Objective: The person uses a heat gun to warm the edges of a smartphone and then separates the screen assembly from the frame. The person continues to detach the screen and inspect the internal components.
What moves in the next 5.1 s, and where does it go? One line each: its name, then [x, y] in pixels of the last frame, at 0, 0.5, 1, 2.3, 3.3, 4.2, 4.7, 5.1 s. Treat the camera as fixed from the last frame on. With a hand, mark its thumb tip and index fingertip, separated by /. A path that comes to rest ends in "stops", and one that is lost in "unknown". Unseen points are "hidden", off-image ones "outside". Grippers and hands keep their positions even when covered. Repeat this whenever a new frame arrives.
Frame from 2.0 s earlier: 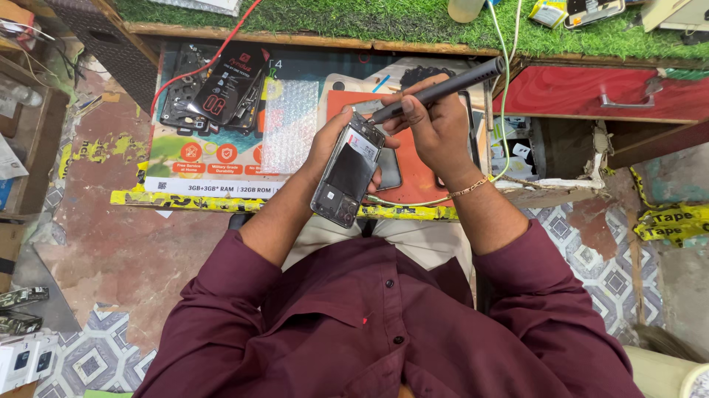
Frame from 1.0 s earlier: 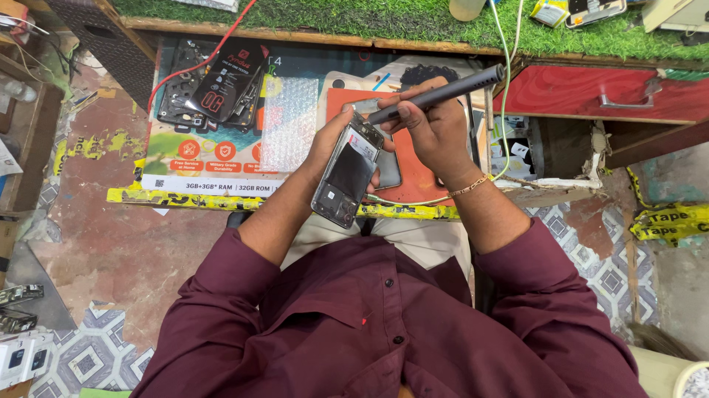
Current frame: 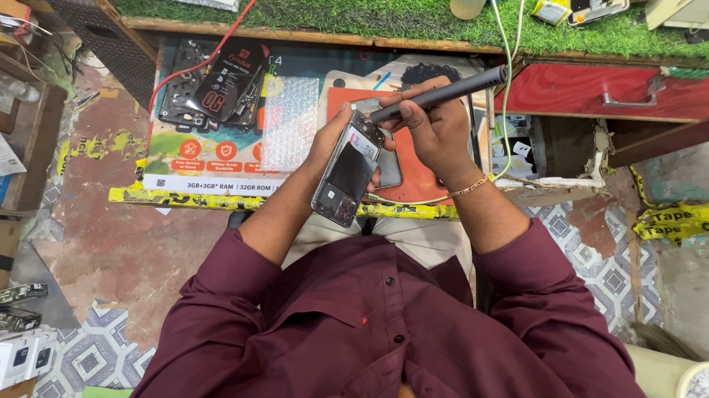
right hand: [406, 104]/[409, 95] [428, 91]/[423, 85] [412, 100]/[413, 93] [408, 101]/[410, 96] [412, 96]/[413, 94] [409, 108]/[409, 102] stops

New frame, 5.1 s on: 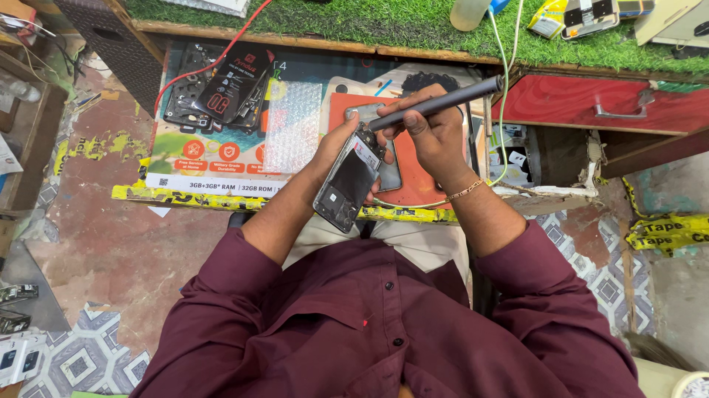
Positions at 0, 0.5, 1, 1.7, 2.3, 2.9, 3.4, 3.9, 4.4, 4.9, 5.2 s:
opened smartphone with exposed battery: [349, 178] [348, 178] [348, 178] [349, 155] [332, 145] [326, 142] [327, 148] [332, 154] [333, 162] stops
dark gray pen-shaped electric screwdriver: [435, 104] [435, 103] [440, 101] [470, 72] [399, 89] [450, 75] [436, 98] [382, 112] [367, 127] [381, 114] [386, 110]
left hand: [352, 112]/[382, 143] [351, 111]/[380, 144] [355, 112]/[384, 144] [393, 150]/[379, 105] [378, 165]/[359, 79] [339, 85]/[366, 105] [330, 81]/[373, 111] [338, 89]/[374, 120] [346, 96]/[371, 131] [343, 97]/[369, 121] [352, 100]/[380, 129]
right hand: [408, 115]/[407, 107] [408, 116]/[405, 107] [416, 109]/[412, 105] [459, 73]/[448, 83] [397, 111]/[403, 109] [449, 97]/[465, 99] [429, 135]/[459, 116] [373, 140]/[375, 116] [370, 142]/[379, 138] [384, 135]/[384, 132] [374, 137]/[368, 125]

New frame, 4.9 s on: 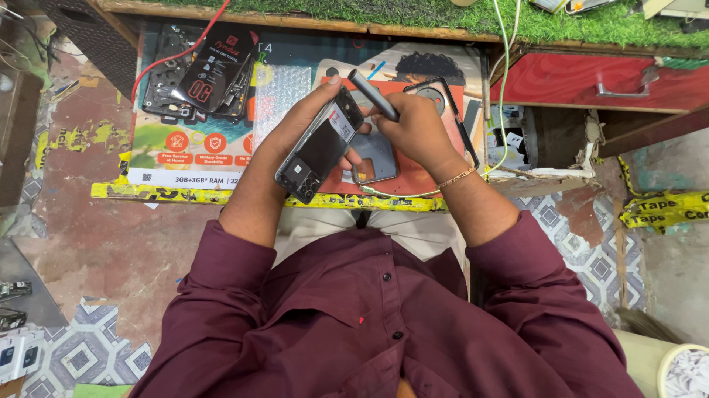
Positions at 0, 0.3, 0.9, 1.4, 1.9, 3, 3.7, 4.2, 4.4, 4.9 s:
opened smartphone with exposed battery: [320, 146] [322, 147] [327, 55] [318, 109] [329, 127] [323, 131] [318, 134] [319, 135] [320, 134] [325, 140]
dark gray pen-shaped electric screwdriver: [374, 96] [379, 91] [407, 100] [427, 63] [456, 69] [436, 84] [437, 80] stops
small camera lens cover plate: hidden hidden [282, 33] [309, 61] [333, 80] [331, 85] [334, 92] [335, 93] [336, 92] [342, 97]
left hand: [333, 78]/[362, 104] [342, 81]/[374, 113] [234, 67]/[325, 26] [276, 50]/[338, 38] [311, 64]/[365, 70] [314, 65]/[367, 79] [320, 74]/[366, 97] [323, 72]/[370, 99] [323, 73]/[369, 98] [330, 79]/[371, 100]
right hand: [378, 119]/[378, 116] [367, 121]/[361, 108] [388, 88]/[388, 88] [411, 78]/[420, 54] [420, 74]/[442, 56] [397, 94]/[407, 79] [400, 96]/[410, 80] [403, 92]/[411, 79] stops

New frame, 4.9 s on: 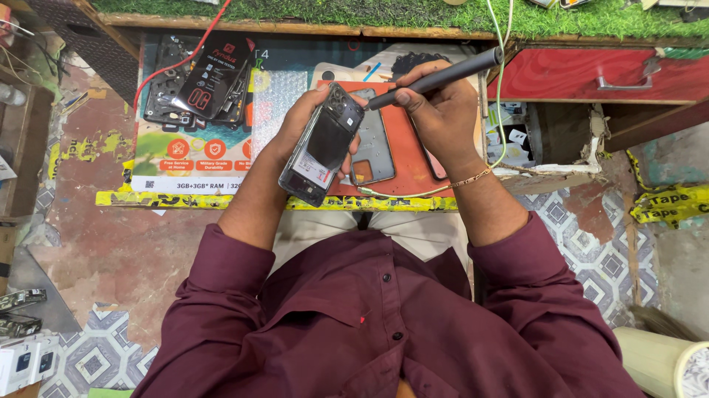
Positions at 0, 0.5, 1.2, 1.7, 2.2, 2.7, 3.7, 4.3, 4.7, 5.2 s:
opened smartphone with exposed battery: [322, 145] [317, 142] [317, 142] [317, 142] [323, 139] [334, 152] [349, 153] [353, 149] [337, 143] [332, 142]
dark gray pen-shaped electric screwdriver: [434, 80] [430, 87] [429, 86] [430, 85] [427, 69] [354, 104] [360, 103] [366, 96] [390, 77] [439, 57]
small camera lens cover plate: [338, 102] [334, 101] [334, 101] [333, 101] [338, 99] hidden hidden hidden hidden [383, 169]
left hand: [325, 85]/[366, 104] [322, 82]/[366, 103] [322, 84]/[366, 104] [322, 82]/[366, 104] [326, 80]/[367, 97] [330, 89]/[363, 105] [333, 113]/[367, 97] [343, 101]/[361, 96] [328, 80]/[363, 97] [323, 78]/[367, 92]
right hand: [398, 92]/[408, 79] [393, 98]/[402, 86] [394, 98]/[403, 85] [395, 96]/[404, 83] [403, 82]/[405, 78] [351, 121]/[352, 80] [357, 119]/[353, 86] [364, 115]/[360, 86] [376, 107]/[371, 100] [428, 63]/[440, 38]

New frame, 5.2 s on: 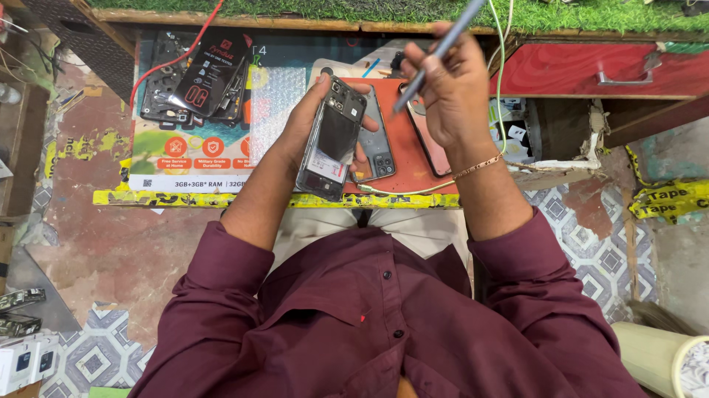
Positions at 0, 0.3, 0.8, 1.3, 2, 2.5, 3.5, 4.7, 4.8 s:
dark gray pen-shaped electric screwdriver: [440, 52] [427, 64] [421, 69] [420, 76] [419, 82] [414, 88] [417, 94] [429, 74] [429, 75]
right hand: [428, 59]/[440, 32] [404, 78]/[420, 52] [396, 89]/[408, 59] [395, 94]/[403, 70] [393, 99]/[398, 78] [389, 102]/[392, 83] [390, 111]/[396, 92] [404, 86]/[411, 65] [404, 87]/[412, 64]

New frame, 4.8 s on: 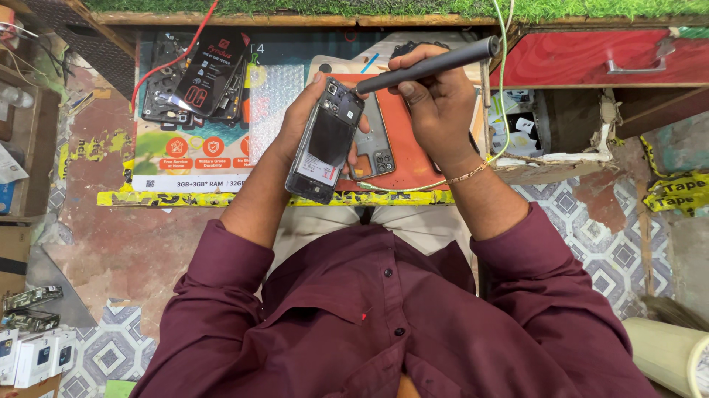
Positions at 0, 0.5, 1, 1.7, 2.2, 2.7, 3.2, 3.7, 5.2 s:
left hand: [316, 73]/[362, 97] [318, 73]/[360, 98] [322, 74]/[364, 104] [326, 78]/[366, 105] [327, 79]/[368, 105] [336, 84]/[372, 113] [337, 86]/[371, 118] [337, 85]/[371, 119] [331, 81]/[375, 115]
right hand: [401, 80]/[409, 57] [398, 83]/[403, 63] [397, 82]/[401, 63] [397, 82]/[401, 63] [402, 74]/[405, 58] [410, 74]/[429, 48] [407, 80]/[419, 60] [404, 77]/[420, 57] [411, 68]/[421, 50]

